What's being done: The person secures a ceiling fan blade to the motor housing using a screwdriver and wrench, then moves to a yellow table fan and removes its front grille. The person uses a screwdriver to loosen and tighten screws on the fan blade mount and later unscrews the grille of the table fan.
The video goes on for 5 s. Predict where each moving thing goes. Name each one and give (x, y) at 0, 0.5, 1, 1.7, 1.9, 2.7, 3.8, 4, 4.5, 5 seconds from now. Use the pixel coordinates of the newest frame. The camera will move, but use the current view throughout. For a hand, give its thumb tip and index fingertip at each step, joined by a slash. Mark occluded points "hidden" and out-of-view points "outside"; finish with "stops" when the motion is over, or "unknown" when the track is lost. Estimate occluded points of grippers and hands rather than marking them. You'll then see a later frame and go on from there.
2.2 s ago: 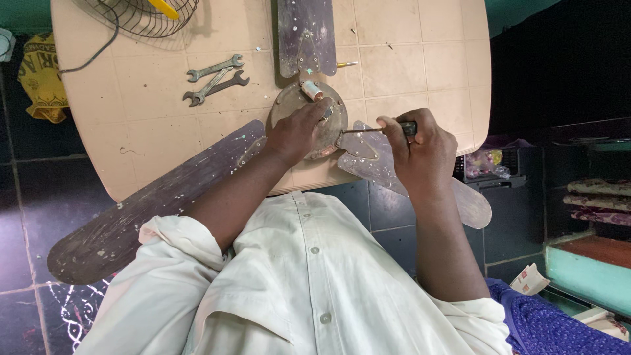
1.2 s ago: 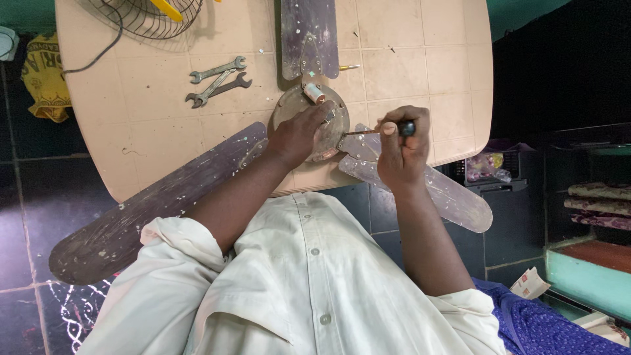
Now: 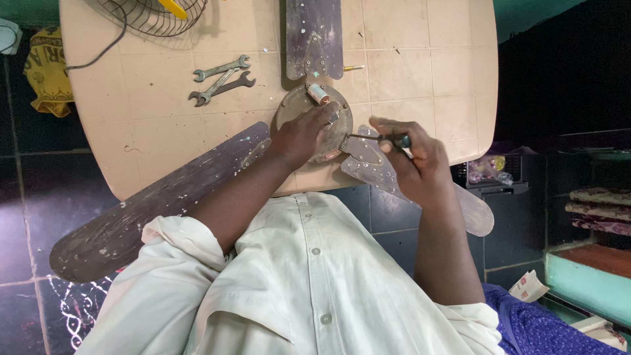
long black-handled screwdriver: (383, 139) (385, 135) (391, 131) (389, 142) (389, 129) (386, 128) (403, 127) (376, 125) (358, 106) (356, 100)
left hand: (322, 133)/(334, 104) (322, 134)/(334, 103) (319, 132)/(334, 103) (321, 134)/(333, 102) (322, 134)/(334, 103) (320, 134)/(335, 104) (320, 131)/(312, 93) (287, 116)/(274, 89) (278, 122)/(266, 113) (294, 111)/(275, 113)
right hand: (379, 143)/(381, 135) (393, 129)/(391, 131) (408, 136)/(407, 116) (388, 152)/(388, 139) (398, 119)/(408, 123) (395, 121)/(402, 115) (388, 127)/(391, 121) (366, 129)/(368, 123) (351, 112)/(357, 105) (339, 103)/(344, 112)

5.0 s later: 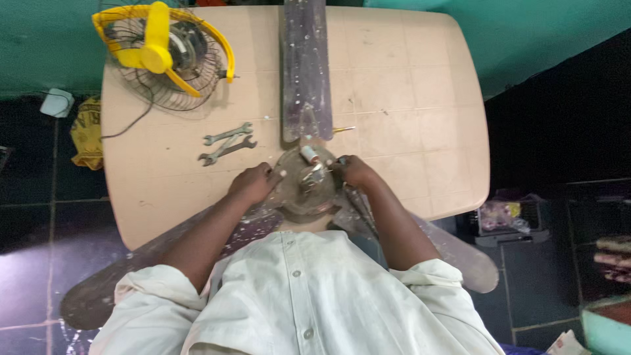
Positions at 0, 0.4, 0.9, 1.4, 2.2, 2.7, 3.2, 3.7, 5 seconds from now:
three-blade ceiling fan: (308, 180) (304, 185) (336, 203) (388, 214) (372, 192) (379, 170) (383, 157) (385, 152) (408, 118)
long black-handled screwdriver: (343, 162) (338, 165) (371, 190) (419, 195) (397, 163) (405, 140) (409, 128) (411, 122) (412, 185)
left hand: (284, 174)/(269, 175) (292, 169)/(273, 174) (323, 176)/(303, 184) (372, 181)/(350, 189) (348, 169)/(333, 183) (354, 151)/(342, 164) (358, 142)/(348, 152) (356, 143)/(347, 149) (360, 126)/(350, 126)
right hand: (328, 165)/(333, 172) (320, 167)/(329, 177) (354, 187)/(361, 201) (402, 191)/(406, 207) (381, 164)/(394, 176) (387, 142)/(398, 152) (391, 128)/(405, 143) (394, 122)/(409, 135) (414, 143)/(414, 145)

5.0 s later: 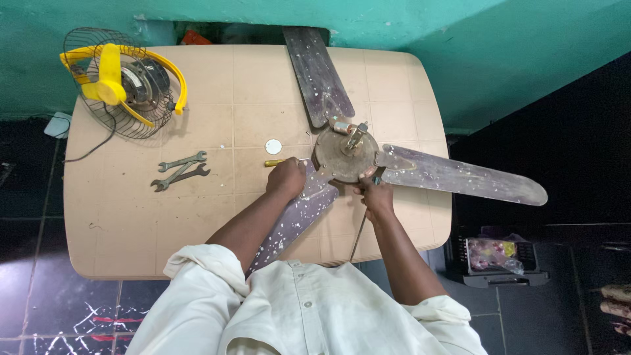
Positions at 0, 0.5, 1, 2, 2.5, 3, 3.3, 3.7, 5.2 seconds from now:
three-blade ceiling fan: (346, 153) (361, 116) (373, 105) (384, 97) (393, 101) (378, 100) (373, 102) stops
long black-handled screwdriver: (364, 219) (376, 196) (373, 196) (400, 161) (432, 160) (422, 171) (451, 188) (365, 193) (354, 219)
yellow table fan: (124, 84) (124, 84) (124, 84) (124, 84) (124, 84) (124, 84) (124, 84) (167, 86) (190, 96)
left hand: (303, 163)/(296, 164) (321, 139)/(315, 143) (328, 142)/(318, 138) (359, 192)/(351, 192) (350, 212)/(341, 213) (242, 173)/(236, 175) (228, 163)/(221, 161) (177, 113)/(151, 91) (195, 74)/(164, 62)
right hand: (361, 176)/(361, 179) (374, 150)/(376, 148) (363, 152)/(367, 150) (387, 155)/(387, 154) (419, 162)/(422, 158) (411, 171)/(415, 166) (422, 159)/(423, 154) (316, 181)/(319, 173) (307, 210)/(313, 181)

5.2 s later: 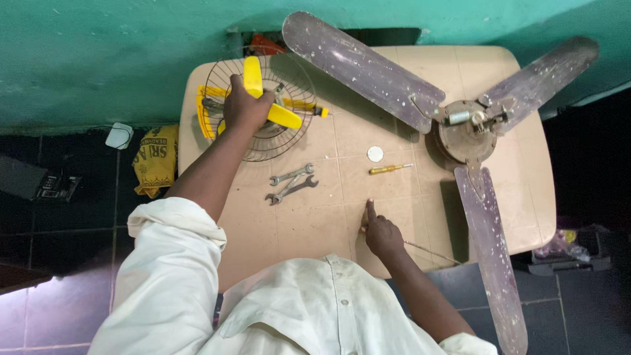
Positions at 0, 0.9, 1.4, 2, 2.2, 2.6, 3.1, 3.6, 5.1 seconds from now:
long black-handled screwdriver: (411, 245) (406, 237) (392, 217) (393, 209) (394, 209) (392, 212) (396, 211) stops
yellow table fan: (258, 104) (335, 161) (329, 178) stops
grey steel wrench: (292, 175) hidden hidden hidden hidden hidden hidden hidden (323, 232)
small shiny wrench: (289, 185) hidden hidden (274, 193) (277, 195) (284, 193) (286, 193) (281, 191) (273, 205)
left hand: (271, 92)/(242, 77) (349, 173)/(327, 155) (291, 193)/(283, 183) (268, 206)/(263, 198) (269, 206)/(264, 202) (279, 198)/(267, 179) (275, 197)/(274, 186) (273, 198)/(270, 195) (275, 215)/(266, 202)
right hand: (363, 228)/(372, 199) (354, 222)/(363, 207) (362, 226)/(359, 221) (353, 233)/(356, 209) (353, 235)/(357, 210) (356, 239)/(358, 212) (357, 240)/(358, 215) (357, 236)/(360, 216) (345, 225)/(337, 228)

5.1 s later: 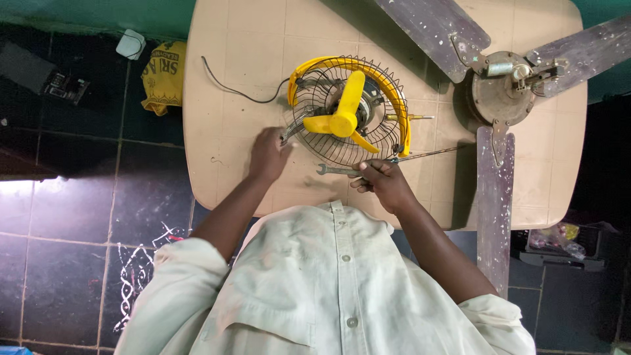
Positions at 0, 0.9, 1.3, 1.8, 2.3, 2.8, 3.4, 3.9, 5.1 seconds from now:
yellow table fan: (349, 108) (349, 108) (349, 108) (349, 108) (361, 109) (361, 113) (375, 117) stops
grey steel wrench: (338, 171) (326, 173) (312, 167) (316, 160) stops
small shiny wrench: (290, 133) (278, 146) (292, 156) (406, 170) (407, 161) stops
left hand: (291, 144)/(283, 129) (277, 165)/(275, 161) (290, 176)/(288, 168) (380, 184)/(383, 176) (397, 163)/(403, 149) (396, 163)/(403, 154) (375, 171)/(394, 152) (375, 177)/(393, 152) (377, 182)/(395, 157)
right hand: (363, 165)/(353, 167) (346, 186)/(335, 181) (333, 188)/(329, 178) (395, 188)/(393, 188) (404, 173)/(403, 181) (406, 172)/(409, 179) (412, 174)/(414, 176) (403, 174)/(407, 184) (412, 169)/(412, 169)

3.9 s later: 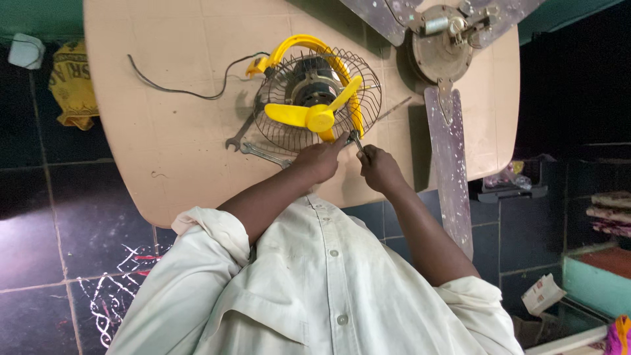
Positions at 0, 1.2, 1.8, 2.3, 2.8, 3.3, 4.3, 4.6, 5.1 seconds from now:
yellow table fan: (317, 97) (317, 96) (319, 93) (312, 94) (274, 88) (268, 83) (279, 73) (279, 77) (279, 91)
small shiny wrench: (359, 145) (361, 141) (368, 145) (376, 124) (309, 147) (319, 139) (353, 135) (358, 131) (360, 131)
left hand: (331, 162)/(343, 133) (334, 166)/(346, 137) (333, 165)/(347, 137) (330, 87)/(317, 46) (323, 87)/(272, 38) (292, 76)/(288, 47) (316, 49)/(311, 30) (310, 65)/(306, 47) (330, 118)/(329, 101)
right hand: (357, 153)/(364, 161) (365, 145)/(365, 145) (371, 148)/(362, 152) (366, 136)/(367, 131) (313, 156)/(308, 147) (324, 152)/(314, 148) (356, 145)/(349, 138) (363, 144)/(360, 134) (361, 145)/(359, 140)

